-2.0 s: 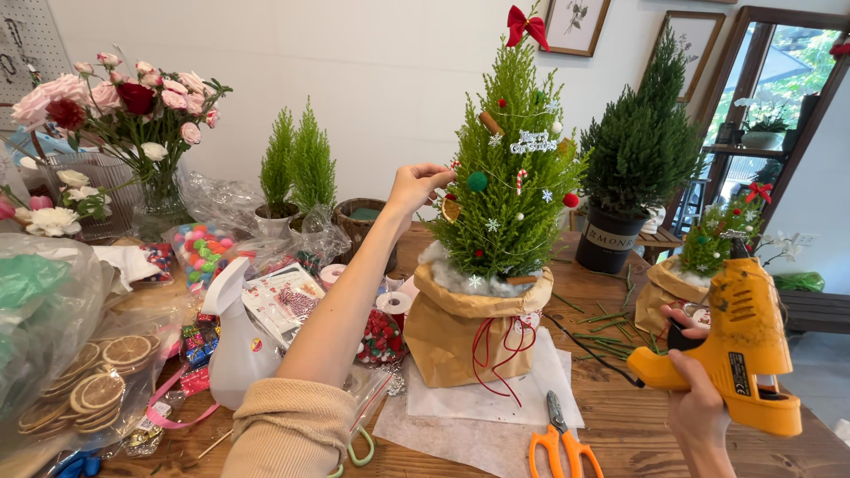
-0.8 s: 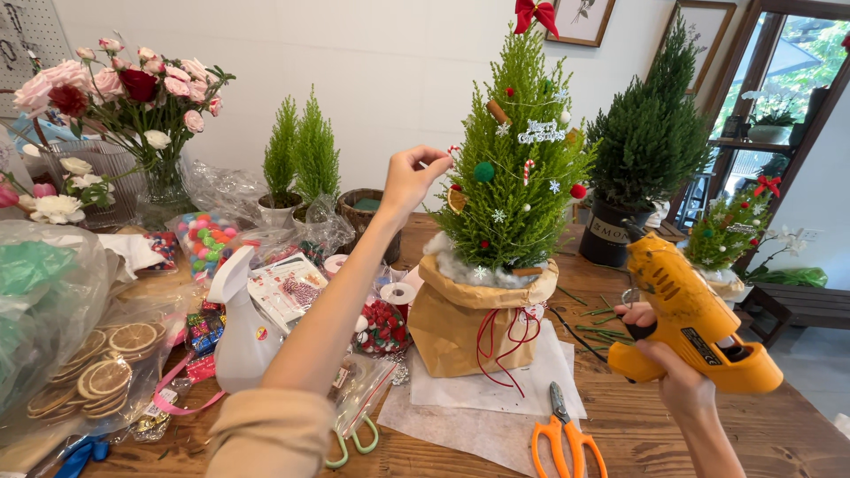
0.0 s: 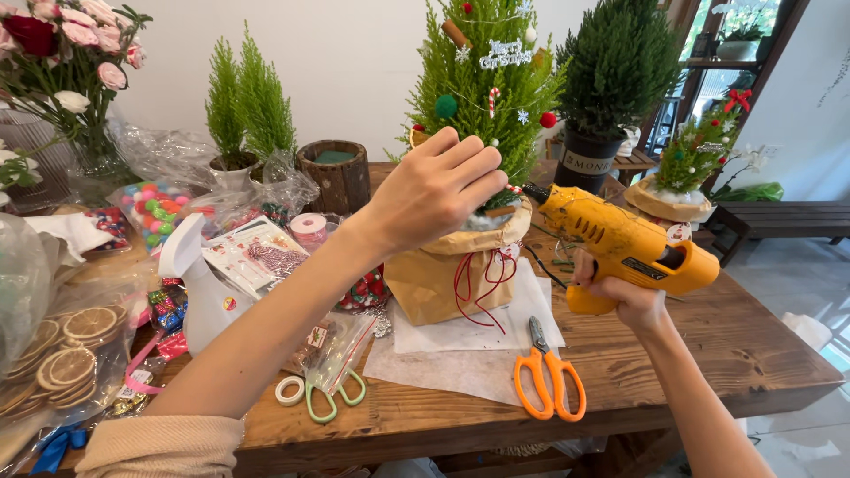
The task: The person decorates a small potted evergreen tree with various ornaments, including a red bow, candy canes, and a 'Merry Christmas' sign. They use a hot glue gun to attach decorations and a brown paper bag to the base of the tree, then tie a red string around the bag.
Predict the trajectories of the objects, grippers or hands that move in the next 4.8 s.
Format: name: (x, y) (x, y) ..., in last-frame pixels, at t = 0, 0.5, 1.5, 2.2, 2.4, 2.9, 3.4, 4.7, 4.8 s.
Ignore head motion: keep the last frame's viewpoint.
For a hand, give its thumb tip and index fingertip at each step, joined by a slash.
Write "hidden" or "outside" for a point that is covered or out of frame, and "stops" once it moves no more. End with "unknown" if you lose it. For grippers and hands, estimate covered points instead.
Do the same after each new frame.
yellow hot glue gun: (622, 247) (623, 247) (617, 244) (614, 244) (619, 243) (655, 286) (657, 303) (679, 303) (684, 306)
small red and white candy cane ornament: (513, 190) (511, 194) (504, 201) (503, 205) (503, 204) (408, 89) (422, 94) stops
left hand: (507, 170)/(486, 184) (501, 172)/(483, 188) (499, 191)/(483, 196) (496, 193)/(481, 201) (493, 191)/(478, 197) (408, 103)/(408, 106) (421, 103)/(416, 109) stops
right hand: (587, 291)/(588, 281) (588, 291)/(591, 282) (589, 290)/(591, 281) (592, 291)/(594, 282) (594, 294)/(595, 285) (636, 301)/(628, 281) (643, 315)/(641, 294) (650, 304)/(663, 277) (655, 306)/(665, 288)

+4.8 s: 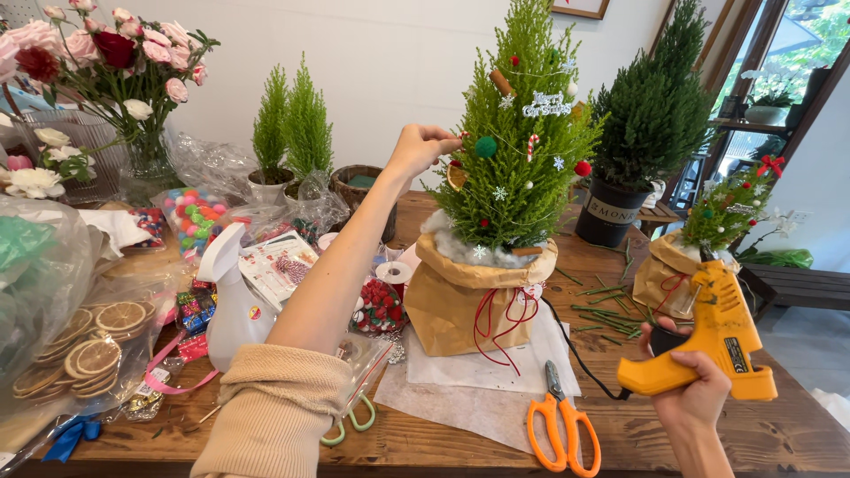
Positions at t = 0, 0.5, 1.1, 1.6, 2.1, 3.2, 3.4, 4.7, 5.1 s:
yellow hot glue gun: (715, 337) (715, 363) (690, 399) (705, 415) stops
small red and white candy cane ornament: (464, 137) (464, 138) (464, 136) (464, 134) (460, 137) (461, 138) (461, 138) (453, 153) (462, 149)
left hand: (460, 142)/(459, 144) (464, 135)/(459, 145) (466, 139)/(463, 144) (465, 137)/(464, 148) (456, 138)/(455, 143) (525, 188)/(531, 195) (548, 240)/(554, 243) (449, 157)/(447, 153) (460, 151)/(459, 143)
right hand: (675, 356)/(686, 339) (675, 367)/(684, 356) (678, 378)/(671, 387) (691, 383)/(699, 385) (551, 234)/(597, 198) (649, 222)/(636, 223) (638, 226)/(625, 213) (650, 396)/(652, 420) (657, 394)/(653, 413)

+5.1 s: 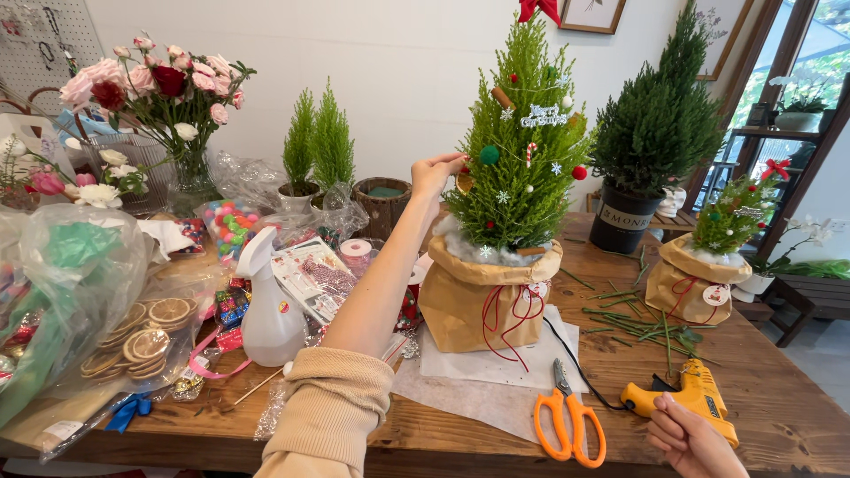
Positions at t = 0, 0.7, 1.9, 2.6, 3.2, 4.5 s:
left hand: (466, 160)/(465, 153) (476, 164)/(481, 153) (468, 150)/(469, 154) (472, 146)/(472, 144) (475, 145)/(476, 145) (451, 134)/(452, 135)
right hand: (662, 391)/(657, 410) (674, 396)/(670, 413) (676, 395)/(672, 410) (678, 394)/(672, 408) (680, 394)/(675, 407) (653, 386)/(649, 403)

